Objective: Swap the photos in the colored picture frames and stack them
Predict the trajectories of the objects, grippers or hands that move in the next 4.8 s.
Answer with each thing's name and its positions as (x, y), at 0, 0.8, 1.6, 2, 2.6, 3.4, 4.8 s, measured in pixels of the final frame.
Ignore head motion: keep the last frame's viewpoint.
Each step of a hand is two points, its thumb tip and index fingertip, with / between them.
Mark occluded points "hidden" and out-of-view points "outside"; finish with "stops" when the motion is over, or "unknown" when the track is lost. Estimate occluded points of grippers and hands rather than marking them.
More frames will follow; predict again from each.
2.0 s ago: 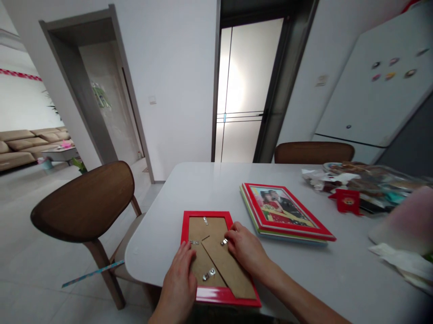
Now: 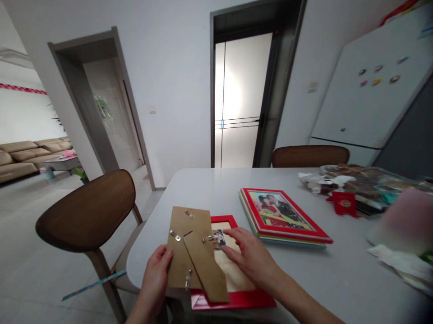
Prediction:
brown frame backing board: (193, 250) (155, 259) (155, 259) (155, 259) (155, 259) (155, 259) (226, 253)
purple wedding photo with cream paper back: (230, 259) (224, 251) (190, 257) (191, 255) (214, 248) (228, 250) hidden
left hand: (176, 249)/(178, 247) (239, 293)/(229, 251) (165, 280)/(163, 262) (189, 293)/(194, 260) (198, 253)/(191, 238) (214, 292)/(215, 265) (219, 286)/(219, 269)
right hand: (226, 247)/(222, 234) (242, 244)/(243, 222) (251, 249)/(247, 235) (211, 254)/(207, 233) (229, 236)/(223, 226) (236, 234)/(234, 232) (258, 281)/(245, 260)

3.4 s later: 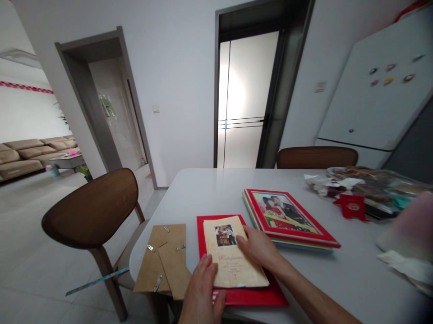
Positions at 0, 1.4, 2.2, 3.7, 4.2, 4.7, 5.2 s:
red picture frame: (235, 259) (235, 259) (233, 257) (228, 260) (228, 263) (227, 257) (246, 232)
brown frame backing board: (164, 258) (232, 255) (233, 252) (226, 257) (227, 258) (234, 255) (272, 223)
purple wedding photo with cream paper back: (231, 251) hidden hidden hidden hidden hidden (244, 225)
left hand: (216, 294)/(218, 266) (221, 287)/(222, 271) (228, 305)/(226, 287) (219, 313)/(221, 282) (218, 318)/(217, 287) unknown
right hand: (240, 235)/(237, 233) (262, 284)/(248, 262) (247, 247)/(243, 249) (212, 255)/(206, 255) (219, 223)/(220, 226) (247, 224)/(241, 225) (250, 245)/(238, 236)

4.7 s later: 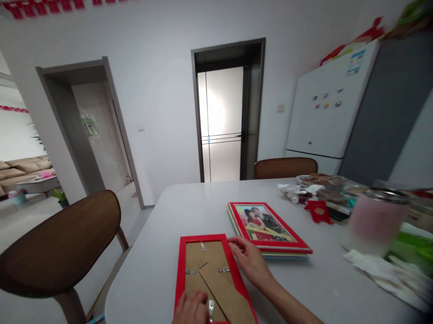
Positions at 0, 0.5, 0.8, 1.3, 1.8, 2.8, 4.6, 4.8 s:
red picture frame: (212, 281) (222, 251) (258, 216) (265, 219) (205, 212) (192, 214) (218, 303) (217, 301)
brown frame backing board: (212, 279) (208, 244) hidden hidden hidden hidden (217, 300) (216, 299)
purple wedding photo with cream paper back: hidden (225, 244) (258, 215) (264, 218) (205, 211) (191, 208) stops
red picture frame with couple photo: (265, 224) (265, 224) (267, 232) (271, 246) (205, 233) hidden (196, 214) (196, 214)
lime green picture frame: (263, 231) (263, 231) (267, 238) (274, 251) (206, 238) (198, 236) stops
light blue picture frame: (281, 257) (281, 257) (281, 257) (275, 256) (206, 241) hidden (199, 238) (199, 238)
right hand: (229, 241)/(225, 242) (231, 264)/(221, 255) (275, 221)/(266, 212) (286, 224)/(278, 220) (222, 219)/(217, 215) (212, 206)/(207, 194) (243, 283)/(232, 262) (239, 284)/(228, 272)

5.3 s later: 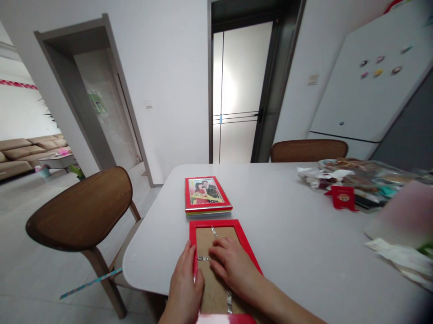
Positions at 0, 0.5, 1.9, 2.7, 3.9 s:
red picture frame: (222, 270) (221, 269) (230, 264) (236, 267) (240, 263)
brown frame backing board: (220, 268) (219, 269) (213, 259) (170, 266) (160, 270)
purple wedding photo with cream paper back: (205, 184) (205, 184) (205, 184) (205, 184) (198, 261)
left hand: (197, 268)/(195, 245) (198, 269)/(196, 246) (202, 257)/(201, 244) (155, 255)/(149, 241) (173, 290)/(172, 266)
right hand: (214, 259)/(211, 258) (215, 236)/(213, 233) (229, 270)/(216, 248) (254, 248)/(249, 224) (258, 244)/(254, 233)

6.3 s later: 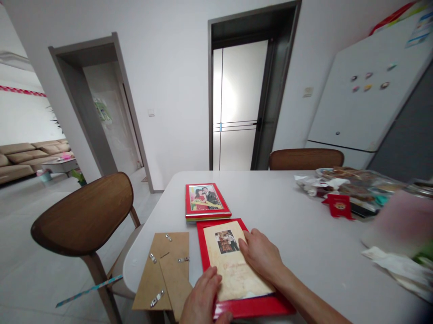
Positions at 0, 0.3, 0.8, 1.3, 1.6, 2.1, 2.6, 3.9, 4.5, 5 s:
red picture frame: (237, 266) (237, 266) (237, 266) (237, 266) (237, 266) (235, 264) (236, 264) (229, 267) (228, 267) (231, 266)
brown frame backing board: (166, 269) (167, 269) (167, 257) (236, 259) (234, 258) (234, 259) (235, 259) (227, 262) (224, 261) (230, 261)
left hand: (222, 316)/(222, 278) outside/(181, 277) (161, 287)/(155, 268) (230, 302)/(228, 281) (225, 296)/(229, 285) outside/(229, 305) outside/(229, 305) outside/(220, 306) outside/(219, 306) (233, 315)/(226, 296)
right hand: (242, 237)/(243, 242) (240, 240)/(240, 233) (182, 282)/(177, 261) (263, 290)/(251, 271) (259, 291)/(249, 272) (252, 258)/(243, 247) (249, 248)/(242, 250) (213, 253)/(207, 256) (219, 229)/(218, 231) (238, 225)/(235, 225)

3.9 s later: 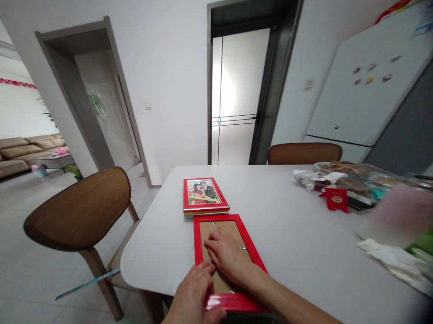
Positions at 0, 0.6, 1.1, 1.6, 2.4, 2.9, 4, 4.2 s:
red picture frame: (227, 261) (226, 262) (229, 260) (257, 239) (287, 227) (283, 228) stops
brown frame backing board: (225, 257) (225, 258) (227, 256) (241, 233) hidden hidden hidden hidden
red picture frame with couple photo: (204, 193) (204, 193) (204, 193) (204, 193) (204, 193) (203, 192) (223, 266) (223, 266)
left hand: (218, 316)/(218, 299) (220, 320)/(217, 298) (230, 307)/(224, 288) (263, 278)/(239, 253) (265, 249)/(259, 228) (193, 214)/(193, 212) (222, 295)/(220, 263) (195, 271)/(193, 246)
right hand: (211, 247)/(205, 250) (217, 223)/(216, 225) (236, 219)/(233, 220) (255, 244)/(244, 238) (297, 218)/(293, 213) (207, 213)/(203, 205) (245, 259)/(244, 235) (245, 261)/(238, 242)

